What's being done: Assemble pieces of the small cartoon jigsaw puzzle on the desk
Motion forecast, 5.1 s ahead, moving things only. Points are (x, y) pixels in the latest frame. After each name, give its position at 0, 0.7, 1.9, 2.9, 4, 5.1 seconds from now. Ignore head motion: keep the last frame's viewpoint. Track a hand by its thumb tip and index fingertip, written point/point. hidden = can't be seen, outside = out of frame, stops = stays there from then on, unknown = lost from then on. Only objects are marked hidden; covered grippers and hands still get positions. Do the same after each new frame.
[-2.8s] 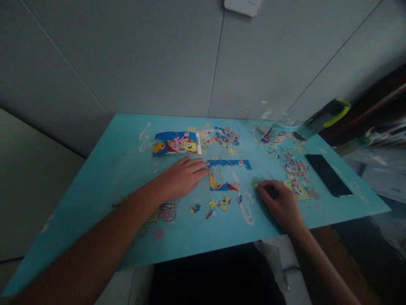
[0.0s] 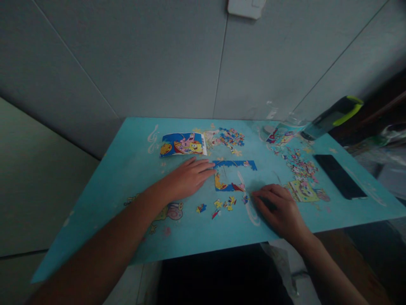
blue puzzle piece with yellow tip: (201, 208) (202, 210) (253, 169) (254, 172) stops
right hand: (256, 201)/(252, 197) (202, 213)/(205, 208) (259, 168)/(254, 169) (258, 174)/(252, 171) (260, 176)/(253, 175) (260, 177)/(252, 173)

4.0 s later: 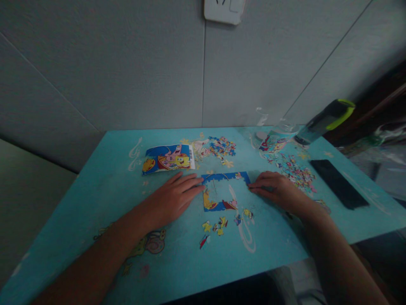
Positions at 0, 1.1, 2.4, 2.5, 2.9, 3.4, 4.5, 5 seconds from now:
mostly yellow puzzle piece: (207, 227) (207, 227) (207, 227) (207, 227) (207, 227) (207, 227) (207, 225) (230, 200)
right hand: (254, 190)/(247, 188) (254, 190)/(245, 186) (252, 185)/(247, 184) (252, 186)/(247, 184) (253, 224)/(244, 215) (255, 224)/(246, 216) (209, 230)/(207, 228) (233, 204)/(227, 197)

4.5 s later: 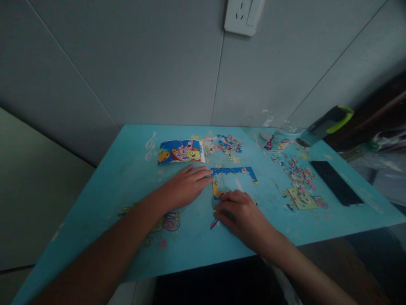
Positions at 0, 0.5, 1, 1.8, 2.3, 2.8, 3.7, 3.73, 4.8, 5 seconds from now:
mostly yellow puzzle piece: (216, 211) (238, 189) (266, 175) (269, 172) (266, 175) (255, 182) (254, 183) (255, 183) (248, 193) (248, 192)
right hand: (217, 215)/(216, 213) (241, 192)/(235, 187) (271, 175)/(269, 174) (272, 174)/(270, 175) (268, 175)/(266, 174) (260, 182)/(256, 179) (260, 182)/(256, 180) (260, 182)/(256, 180) (256, 195)/(250, 192) (257, 208)/(249, 204)

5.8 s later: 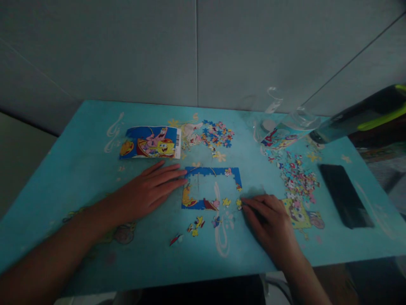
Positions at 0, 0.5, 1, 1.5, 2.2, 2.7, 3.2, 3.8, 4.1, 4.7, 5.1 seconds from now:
yellow puzzle piece with dark stripes: (199, 222) (199, 222) (200, 220) (242, 195) (241, 191) (243, 191) (245, 192) (242, 200) (202, 244) (203, 243) (204, 242)
yellow and blue puzzle piece: (193, 230) (193, 230) (193, 230) (193, 230) (193, 230) (193, 230) (193, 230) (193, 230) (193, 230) (188, 235) (237, 198)
right hand: (248, 210)/(243, 201) (246, 207)/(240, 199) (205, 227)/(199, 217) (247, 197)/(245, 196) (247, 194)/(246, 194) (252, 195)/(250, 194) (253, 194)/(251, 190) (248, 203)/(246, 198) (209, 244)/(201, 243) (194, 235)/(190, 235) (245, 197)/(237, 197)

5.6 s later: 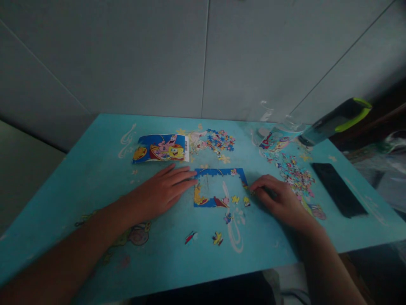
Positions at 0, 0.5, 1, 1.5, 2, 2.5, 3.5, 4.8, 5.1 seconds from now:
mostly yellow puzzle piece: (235, 199) (235, 199) (235, 199) (235, 200) (238, 206) (238, 210) (239, 218) stops
right hand: (257, 191)/(250, 191) (256, 192)/(249, 189) (253, 192)/(248, 188) (241, 205)/(234, 196) (242, 210)/(238, 204) (232, 226)/(224, 218) (195, 244)/(185, 244) (199, 235)/(194, 232) (201, 238)/(195, 239)

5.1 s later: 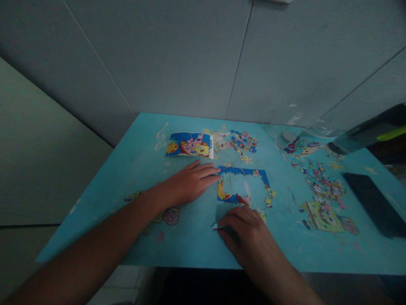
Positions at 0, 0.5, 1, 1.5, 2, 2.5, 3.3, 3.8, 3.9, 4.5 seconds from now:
red and teal puzzle piece: (216, 226) (243, 197) (252, 183) (251, 185) (252, 183) (260, 182) (262, 182) stops
right hand: (224, 229)/(219, 229) (254, 199)/(247, 198) (260, 184)/(256, 183) (259, 186)/(254, 187) (260, 184)/(256, 184) (265, 183)/(256, 176) (268, 184)/(258, 181) (264, 183)/(263, 181) (265, 182)/(264, 181) (270, 178)/(267, 180)

